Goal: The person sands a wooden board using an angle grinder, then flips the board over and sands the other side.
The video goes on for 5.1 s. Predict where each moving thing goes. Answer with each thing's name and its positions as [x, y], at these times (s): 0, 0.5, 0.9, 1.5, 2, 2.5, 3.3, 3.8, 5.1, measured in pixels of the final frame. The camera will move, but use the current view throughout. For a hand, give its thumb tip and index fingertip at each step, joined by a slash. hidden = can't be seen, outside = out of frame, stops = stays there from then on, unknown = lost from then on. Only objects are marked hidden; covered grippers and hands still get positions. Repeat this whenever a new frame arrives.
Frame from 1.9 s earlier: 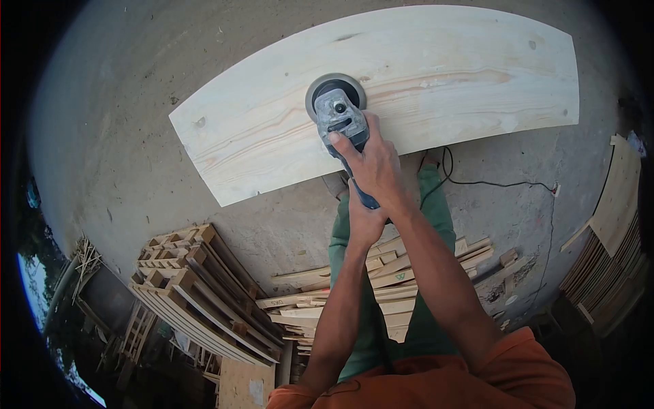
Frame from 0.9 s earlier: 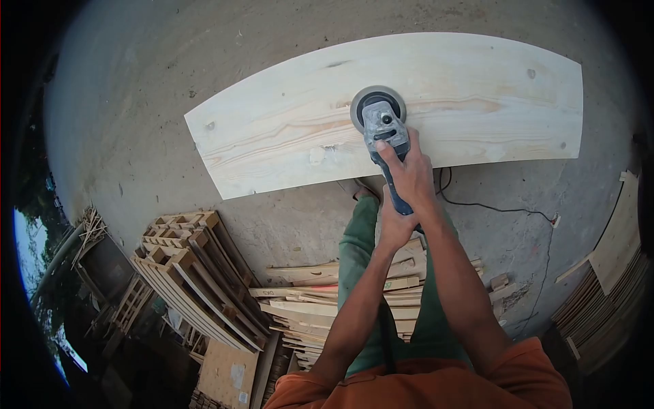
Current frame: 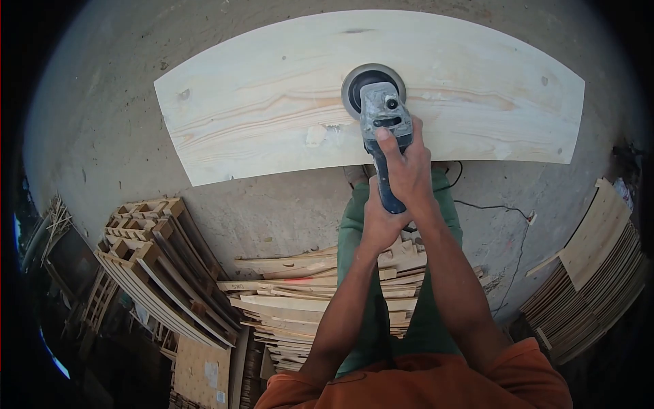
blue and silver angle grinder: [386, 126] [365, 131] [402, 123] [363, 104] [386, 109] [372, 115] [375, 126] [477, 124] [494, 138]
left hand: [419, 205]/[390, 175] [412, 206]/[387, 180] [433, 204]/[406, 174] [412, 188]/[384, 158] [424, 196]/[395, 166] [415, 199]/[387, 169] [420, 205]/[393, 175] [495, 200]/[469, 170] [503, 210]/[480, 186]
right hand: [379, 128]/[396, 117] [358, 143]/[386, 124] [398, 127]/[415, 115] [355, 110]/[385, 98] [381, 114]/[402, 107] [365, 119]/[390, 110] [368, 135]/[391, 120] [488, 129]/[485, 121] [507, 143]/[498, 135]

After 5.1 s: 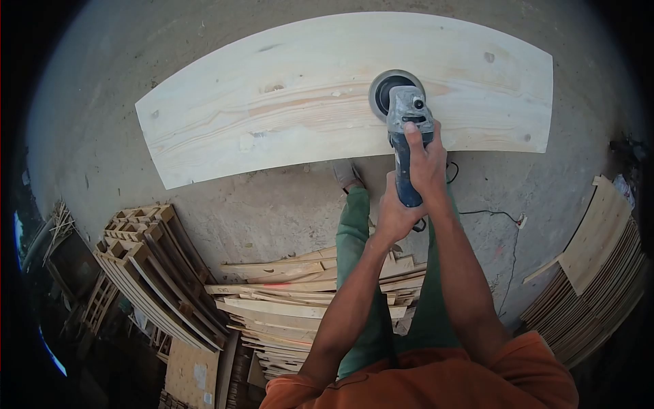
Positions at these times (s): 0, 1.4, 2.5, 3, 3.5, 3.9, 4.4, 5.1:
blue and silver angle grinder: [409, 123] [428, 116] [469, 119] [446, 118] [452, 122] [443, 116] [501, 124] [511, 125]
left hand: [433, 201]/[408, 178] [459, 192]/[432, 167] [495, 190]/[467, 164] [469, 192]/[444, 166] [474, 197]/[447, 169] [471, 187]/[445, 162] [515, 191]/[490, 165] [528, 189]/[504, 163]
right hand: [408, 122]/[417, 120] [431, 119]/[439, 115] [482, 120]/[479, 116] [451, 118]/[452, 116] [460, 123]/[459, 120] [449, 115]/[456, 111] [514, 122]/[505, 121] [525, 126]/[517, 124]

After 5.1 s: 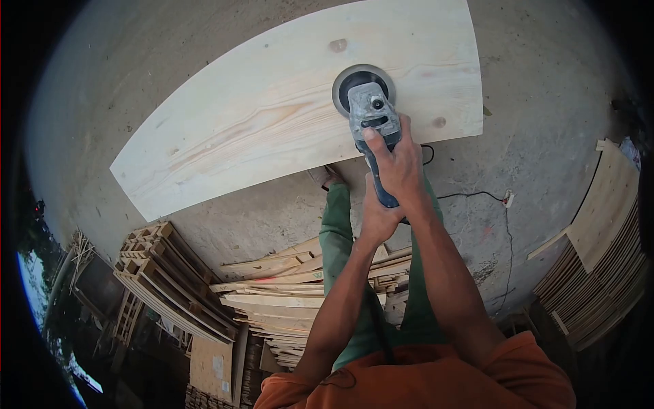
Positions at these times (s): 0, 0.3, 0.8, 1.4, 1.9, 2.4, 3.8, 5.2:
blue and silver angle grinder: [374, 124] [421, 119] [349, 124] [289, 125] [324, 120] [331, 134] [436, 128] [488, 80]
left hand: [417, 198]/[388, 167] [450, 197]/[423, 172] [396, 198]/[371, 174] [354, 187]/[331, 163] [381, 191]/[353, 161] [389, 198]/[360, 173] [462, 201]/[437, 177] [503, 164]/[475, 137]
right hand: [365, 130]/[390, 118] [421, 124]/[430, 116] [334, 132]/[358, 121] [270, 136]/[309, 116] [306, 132]/[343, 114] [319, 145]/[347, 129] [440, 132]/[445, 122] [503, 81]/[490, 85]

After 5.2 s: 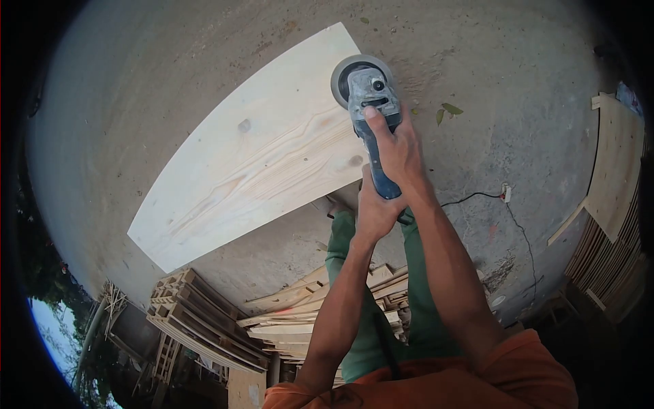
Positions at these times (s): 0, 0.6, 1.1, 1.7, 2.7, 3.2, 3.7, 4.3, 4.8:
blue and silver angle grinder: [374, 107] [391, 149] [337, 165] [381, 149] [385, 156] [332, 181] [333, 164] [353, 158] [395, 134]
left hand: [416, 190]/[386, 168] [419, 227]/[392, 201] [379, 235]/[357, 212] [418, 223]/[393, 199] [417, 230]/[393, 207] [385, 241]/[363, 221] [390, 227]/[366, 207] [403, 223]/[378, 202] [431, 210]/[405, 191]
right hand: [368, 111]/[386, 108] [387, 156]/[400, 147] [326, 181]/[355, 161] [377, 158]/[394, 143] [380, 166]/[393, 150] [322, 197]/[347, 176] [320, 180]/[349, 159] [342, 174]/[366, 156] [391, 139]/[405, 128]

